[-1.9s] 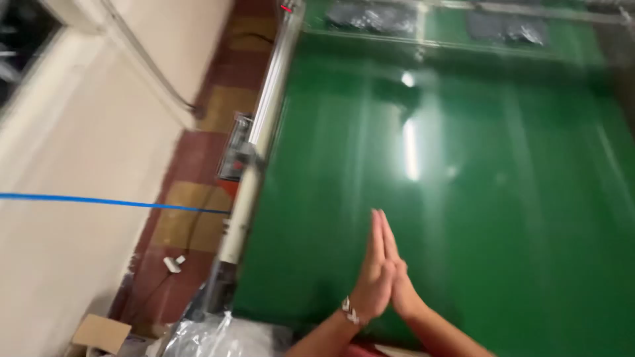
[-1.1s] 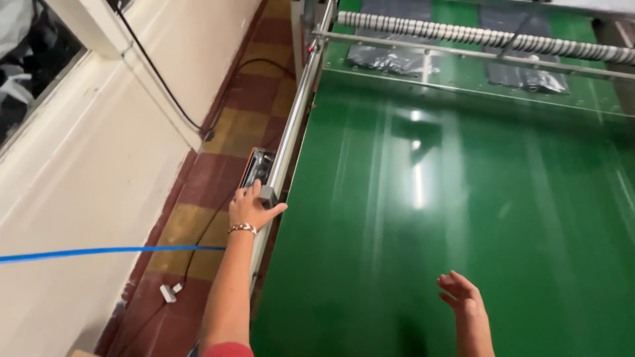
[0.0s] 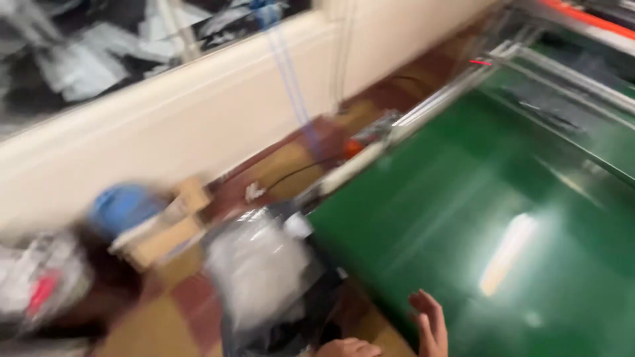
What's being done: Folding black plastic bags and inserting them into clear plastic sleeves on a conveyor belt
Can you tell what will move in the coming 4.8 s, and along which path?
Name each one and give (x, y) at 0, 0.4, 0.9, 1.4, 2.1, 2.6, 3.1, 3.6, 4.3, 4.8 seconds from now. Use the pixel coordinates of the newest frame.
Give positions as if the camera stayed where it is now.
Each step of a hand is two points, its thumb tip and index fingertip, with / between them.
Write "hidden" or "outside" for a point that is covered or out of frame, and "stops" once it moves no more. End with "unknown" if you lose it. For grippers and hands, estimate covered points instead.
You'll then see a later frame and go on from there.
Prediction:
left hand: outside/(379, 356) outside outside outside outside outside unknown
right hand: (423, 314)/(421, 293) outside/(276, 343) outside outside outside outside outside outside outside outside

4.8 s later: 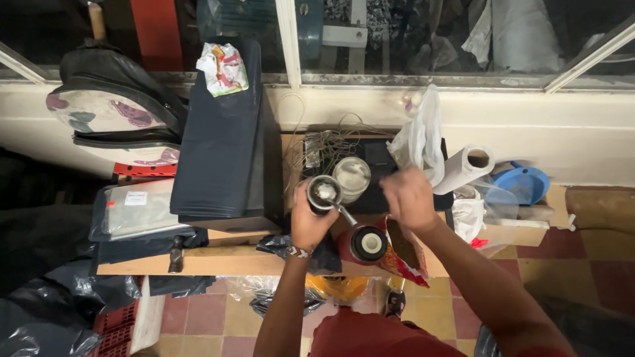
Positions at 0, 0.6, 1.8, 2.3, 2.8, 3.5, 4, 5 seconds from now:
metal mate cup with straw: (323, 193) (412, 311) (429, 248) hidden hidden hidden hidden hidden
left hand: (335, 209)/(313, 181) (445, 347)/(416, 273) (457, 277)/(445, 255) outside outside outside outside outside
right hand: (381, 187)/(383, 180) (444, 181)/(445, 157) outside outside outside outside outside outside

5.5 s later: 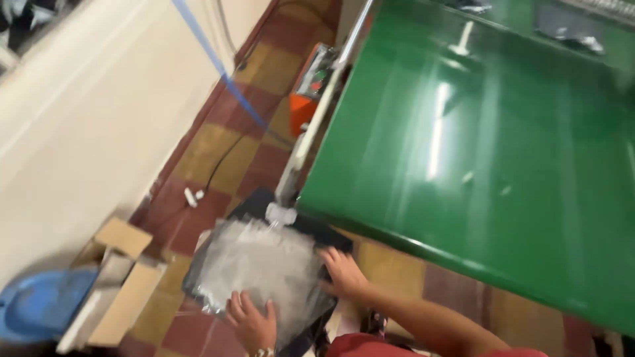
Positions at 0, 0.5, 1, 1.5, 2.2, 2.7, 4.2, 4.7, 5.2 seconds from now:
stack of black plastic bags: (570, 26) (570, 26) (570, 26) (570, 26) (595, 185) (629, 181) (564, 196) (583, 209) (564, 216)
pile of clear plastic sleeves: (260, 275) (292, 270) stops
left hand: (270, 301)/(244, 290) (464, 255)/(465, 232) (553, 273)/(561, 260) (561, 264)/(568, 255) (554, 289)/(570, 261) (561, 255)/(563, 252) (597, 206)/(590, 186) (526, 159)/(542, 170) (515, 180)/(500, 172)
right hand: (322, 283)/(319, 254) (519, 271)/(524, 257) (613, 266)/(619, 256) (618, 241)/(631, 237) (611, 268)/(634, 282) outside (577, 178)/(593, 168) (634, 194)/outside (617, 260)/(619, 250)

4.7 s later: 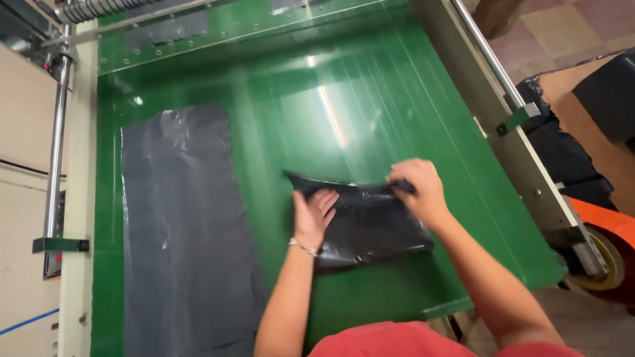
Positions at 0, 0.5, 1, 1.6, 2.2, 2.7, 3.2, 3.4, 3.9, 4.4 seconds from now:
stack of black plastic bags: (365, 222) (363, 237) (365, 237) (376, 258) (399, 247) stops
stack of black plastic bags: (189, 233) (189, 233) (189, 233) (189, 233) (189, 233) (189, 233) (202, 229) (200, 228) (200, 223) (193, 231)
left hand: (297, 194)/(326, 186) (306, 216)/(295, 209) (361, 242)/(343, 212) (370, 305)/(364, 296) (370, 234)/(359, 239) (288, 286)/(262, 273) outside outside/(204, 346) (246, 355)/(210, 328) (213, 341)/(217, 328)
right hand: (392, 186)/(390, 180) (418, 257)/(413, 247) (343, 235)/(354, 202) (370, 305)/(354, 287) (416, 256)/(411, 253) (366, 291)/(366, 275) (255, 293)/(252, 277) (246, 286)/(244, 271) (246, 286)/(254, 270) (222, 317)/(204, 313)

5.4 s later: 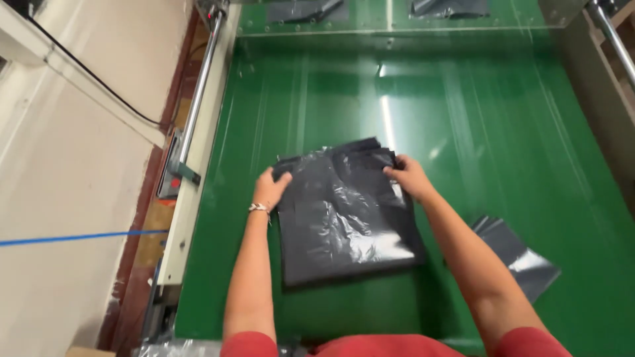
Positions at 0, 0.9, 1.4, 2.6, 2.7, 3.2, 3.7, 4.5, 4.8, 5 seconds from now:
stack of black plastic bags: (345, 213) (343, 218) (336, 212) (339, 210) (339, 212) (345, 216) (346, 221) (349, 229) stops
left hand: (289, 173)/(281, 173) (300, 214)/(293, 219) (307, 278)/(296, 290) (304, 282)/(298, 288) (302, 282)/(297, 287) (300, 293)/(293, 291) (298, 205)/(288, 198) (361, 231)/(349, 210) (343, 223)/(346, 223) (296, 203)/(332, 211)
right hand: (381, 172)/(385, 164) (406, 192)/(408, 191) (416, 241)/(409, 237) (414, 252)/(421, 244) (414, 252)/(422, 244) (420, 256)/(426, 252) (414, 267)/(422, 253) (368, 181)/(372, 153) (369, 179)/(369, 167) (371, 190)/(370, 181)

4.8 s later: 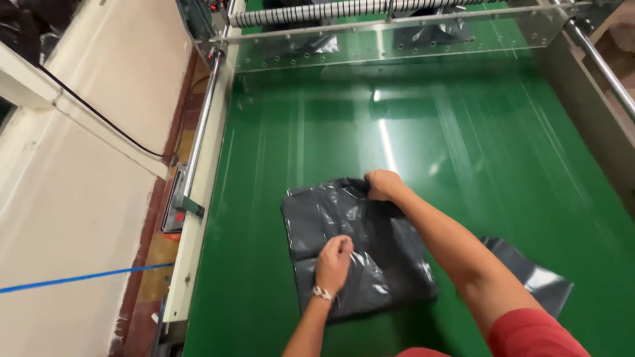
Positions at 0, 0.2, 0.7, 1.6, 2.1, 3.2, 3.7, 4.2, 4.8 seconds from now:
stack of black plastic bags: (534, 278) (534, 278) (534, 278) (534, 278) (534, 278) (534, 278) (534, 278) (518, 296) (515, 296)
stack of black plastic bags: (357, 250) (355, 253) (358, 274) (352, 273) (374, 309) (388, 288) (512, 302) (522, 280) (513, 285)
left hand: (348, 241)/(352, 241) (301, 224)/(337, 230) (291, 256)/(288, 251) (328, 330)/(310, 286) (369, 308)/(368, 318) (374, 267)/(358, 257) (491, 273)/(470, 261) (506, 249)/(479, 246) (523, 261)/(493, 243)
right hand: (371, 196)/(371, 183) (374, 207)/(372, 198) (412, 298)/(404, 286) (379, 268)/(390, 235) (382, 350)/(374, 341) (412, 304)/(413, 291) (533, 310)/(559, 268) (538, 296)/(571, 271) (517, 296)/(521, 257)

